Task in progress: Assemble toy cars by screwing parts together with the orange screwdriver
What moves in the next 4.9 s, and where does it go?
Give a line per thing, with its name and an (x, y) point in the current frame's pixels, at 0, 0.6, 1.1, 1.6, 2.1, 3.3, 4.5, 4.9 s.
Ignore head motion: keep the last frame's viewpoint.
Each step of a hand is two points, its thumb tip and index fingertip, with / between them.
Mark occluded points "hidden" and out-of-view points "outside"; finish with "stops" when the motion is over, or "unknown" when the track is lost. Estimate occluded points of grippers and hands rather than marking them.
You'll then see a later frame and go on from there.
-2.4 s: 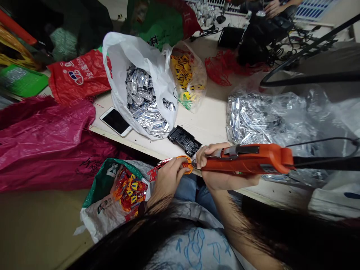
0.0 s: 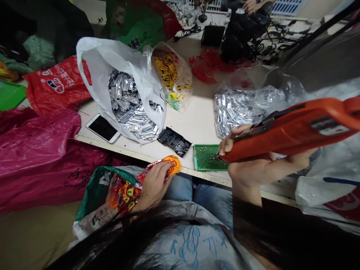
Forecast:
orange electric screwdriver: (290, 133) (318, 127) (338, 131) (322, 132) (326, 133) (339, 143) hidden (352, 153)
orange and red toy car body: (164, 169) (182, 178) (180, 174) (178, 159) (188, 161) (183, 155) stops
black toy car chassis: (174, 142) (174, 142) (174, 142) (178, 133) (178, 128) stops
left hand: (172, 173)/(172, 165) (177, 166)/(171, 170) (178, 165)/(172, 168) (173, 152)/(170, 151) (192, 148)/(195, 146) (227, 147)/(223, 148) (199, 168)/(191, 165) (199, 170)/(195, 169)
right hand: (319, 145)/(244, 132) (293, 147)/(286, 133) outside/(297, 124) outside/(288, 127) outside/(293, 128) outside/(304, 131) unknown

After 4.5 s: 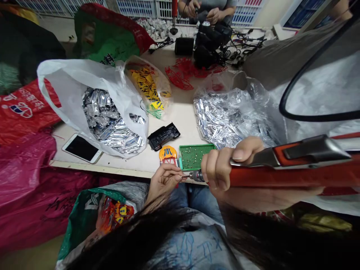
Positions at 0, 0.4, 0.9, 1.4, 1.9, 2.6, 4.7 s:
orange electric screwdriver: hidden (282, 151) (234, 121) (190, 109) (179, 112) (160, 123) (260, 75)
orange and red toy car body: (169, 163) (169, 163) (170, 162) (171, 161) (171, 160) (170, 163) (157, 184)
left hand: (183, 176)/(177, 172) (184, 177)/(181, 177) (176, 167)/(171, 154) (175, 167)/(172, 154) (175, 167)/(172, 154) (175, 167)/(171, 156) (139, 172)/(162, 159)

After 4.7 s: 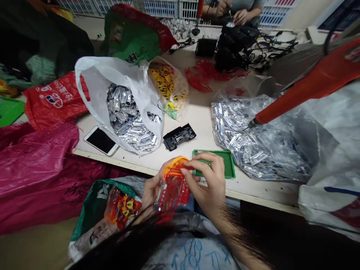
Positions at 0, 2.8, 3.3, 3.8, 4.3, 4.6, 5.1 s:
orange and red toy car body: (173, 186) (184, 192) (191, 195) (195, 203) (197, 197) (199, 196) (202, 200)
left hand: (159, 172)/(179, 161) (182, 191)/(184, 173) (191, 187)/(192, 173) (199, 194)/(202, 181) (200, 200)/(200, 177) (194, 192)/(203, 175) (192, 194)/(203, 184)
right hand: (185, 168)/(185, 165) (187, 177)/(186, 171) (195, 180)/(192, 173) (200, 189)/(198, 180) (203, 188)/(200, 180) (201, 192)/(201, 176) (205, 191)/(200, 182)

